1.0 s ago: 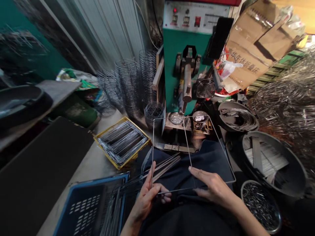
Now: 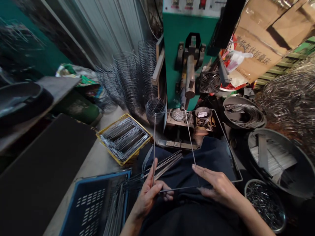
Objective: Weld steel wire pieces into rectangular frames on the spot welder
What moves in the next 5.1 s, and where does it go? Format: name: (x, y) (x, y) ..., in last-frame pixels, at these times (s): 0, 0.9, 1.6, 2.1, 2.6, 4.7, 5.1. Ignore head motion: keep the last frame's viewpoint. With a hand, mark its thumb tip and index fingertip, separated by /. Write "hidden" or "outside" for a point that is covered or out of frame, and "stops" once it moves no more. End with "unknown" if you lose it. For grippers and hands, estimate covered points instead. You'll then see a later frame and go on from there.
rectangular steel wire frame: (193, 151) (189, 137) (184, 97) (182, 94) (185, 95) (199, 130) (189, 127)
straight steel wire rod: (191, 144) (189, 136) (182, 94) (181, 92) (181, 92) hidden hidden
left hand: (161, 181)/(154, 161) (163, 168)/(155, 150) (162, 114)/(156, 105) (161, 111)/(156, 103) (162, 111)/(156, 103) (187, 130)/(179, 132) (178, 128)/(175, 131)
right hand: (202, 187)/(192, 167) (196, 170)/(189, 155) (190, 113)/(190, 104) (189, 111)/(190, 104) (204, 106)/(208, 100) (265, 196)/(263, 194) (250, 159)/(247, 161)

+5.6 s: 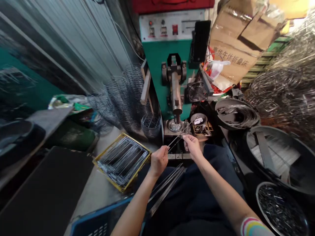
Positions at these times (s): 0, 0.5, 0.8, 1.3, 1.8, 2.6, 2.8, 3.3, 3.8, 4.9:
rectangular steel wire frame: (177, 139) (175, 133) (177, 128) (176, 127) (179, 125) (179, 127) (172, 140) (72, 169) hidden hidden
small steel wire piece: (183, 136) (180, 131) (179, 128) (178, 127) (181, 126) (180, 125) hidden hidden hidden hidden
left hand: (168, 149)/(170, 151) (167, 147)/(169, 149) (167, 145)/(169, 148) (165, 143)/(167, 146) (167, 140)/(168, 144) (168, 135)/(169, 139) (166, 146)/(166, 150) (84, 173)/(87, 172) (127, 179)/(126, 181) (155, 171)/(150, 176)
right hand: (183, 136)/(185, 140) (180, 132)/(182, 136) (179, 130)/(181, 134) (178, 128)/(180, 132) (181, 127)/(184, 131) (183, 136)/(184, 141) (181, 160)/(184, 164) (179, 179)/(180, 182) (182, 177)/(183, 177) (260, 159)/(269, 163)

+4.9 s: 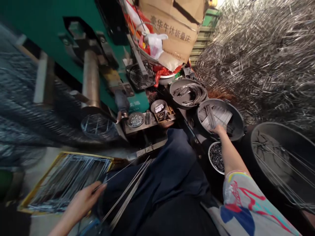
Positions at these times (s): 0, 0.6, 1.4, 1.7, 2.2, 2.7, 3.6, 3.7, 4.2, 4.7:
rectangular steel wire frame: (121, 172) (116, 147) (141, 182) (118, 185) (131, 173) (130, 172) (146, 165) (143, 165) (141, 166) (141, 164)
straight steel wire rod: hidden hidden (198, 126) (188, 125) (153, 151) (153, 151) (133, 168) (139, 163) (137, 162) (138, 160)
left hand: (106, 185)/(102, 192) (78, 198)/(78, 180) outside/(98, 225) outside (105, 231)/(98, 213) (104, 230)/(97, 211) (117, 218)/(111, 200) (114, 220)/(108, 202) (109, 229)/(103, 208) (109, 228)/(102, 207)
right hand: (210, 127)/(215, 128) (215, 126)/(214, 122) (197, 135)/(197, 126) (192, 141)/(192, 126) (170, 178)/(156, 163) (168, 176)/(154, 163) (153, 197)/(134, 185) (158, 193)/(140, 180) (162, 195)/(143, 183) (162, 194)/(143, 180)

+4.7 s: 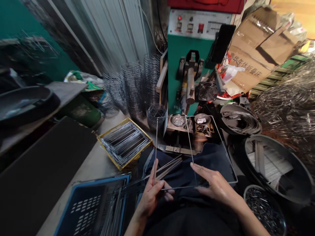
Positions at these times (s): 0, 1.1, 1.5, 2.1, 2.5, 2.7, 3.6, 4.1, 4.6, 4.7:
rectangular steel wire frame: (193, 152) (184, 104) (184, 101) (182, 101) (188, 130) (192, 152) (193, 136) (189, 136) (190, 128) (187, 131)
straight steel wire rod: (191, 148) (182, 103) (181, 100) (182, 100) (190, 133) (193, 154) hidden hidden hidden hidden
small steel wire piece: hidden hidden hidden hidden hidden hidden hidden (261, 184) (190, 133) (190, 134)
left hand: (163, 179)/(154, 165) (165, 121)/(158, 114) (165, 117)/(158, 109) (164, 116)/(157, 109) (157, 131)/(157, 125) (154, 124)/(162, 126) (183, 137)/(182, 138) (181, 139)/(180, 140) (178, 134)/(178, 137) (180, 133)/(179, 135)
right hand: (200, 188)/(191, 165) (190, 122)/(191, 112) (190, 115)/(191, 107) (197, 112)/(201, 105) (219, 144)/(216, 142) (232, 168)/(227, 164) (251, 198)/(251, 196) (259, 182)/(257, 181) (190, 133)/(190, 137) (189, 136)/(190, 140)

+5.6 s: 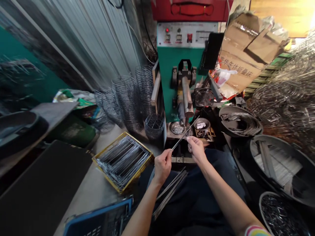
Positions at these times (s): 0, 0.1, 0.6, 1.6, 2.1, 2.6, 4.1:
rectangular steel wire frame: (183, 136) (183, 135) (183, 133) (181, 132) (187, 127) (187, 129) hidden
small steel wire piece: (186, 136) (186, 136) (185, 134) (185, 128) (190, 126) hidden hidden
left hand: (171, 152)/(174, 152) (171, 152)/(174, 152) (171, 150)/(174, 150) (172, 144)/(175, 144) (176, 138)/(179, 139) (176, 138)/(178, 138) (123, 170)/(122, 169)
right hand: (187, 138)/(188, 141) (186, 137)/(187, 140) (186, 135)/(186, 138) (186, 130)/(187, 133) (191, 127)/(191, 130) (190, 144)/(191, 149) (183, 184)/(185, 186)

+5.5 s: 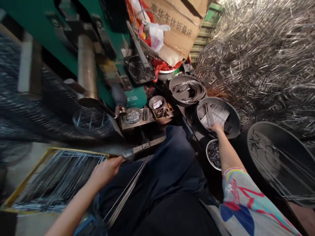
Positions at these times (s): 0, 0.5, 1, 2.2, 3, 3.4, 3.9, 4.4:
rectangular steel wire frame: (125, 156) (132, 142) (147, 178) (143, 162) (145, 161) (142, 163) (142, 162) (140, 163)
straight steel wire rod: hidden hidden (204, 125) (142, 159) (142, 158) (157, 141) (135, 158) (137, 159)
left hand: (122, 162)/(121, 166) (75, 203)/(85, 188) outside/(106, 212) (110, 219)/(102, 201) (110, 217)/(103, 200) (111, 218)/(103, 200) (113, 215)/(107, 197) (107, 225)/(98, 204)
right hand: (207, 127)/(212, 129) (211, 125)/(211, 121) (205, 135)/(204, 125) (163, 194)/(145, 173) (160, 192)/(144, 171) (163, 174)/(154, 154) (148, 196)/(134, 174) (160, 193)/(140, 176)

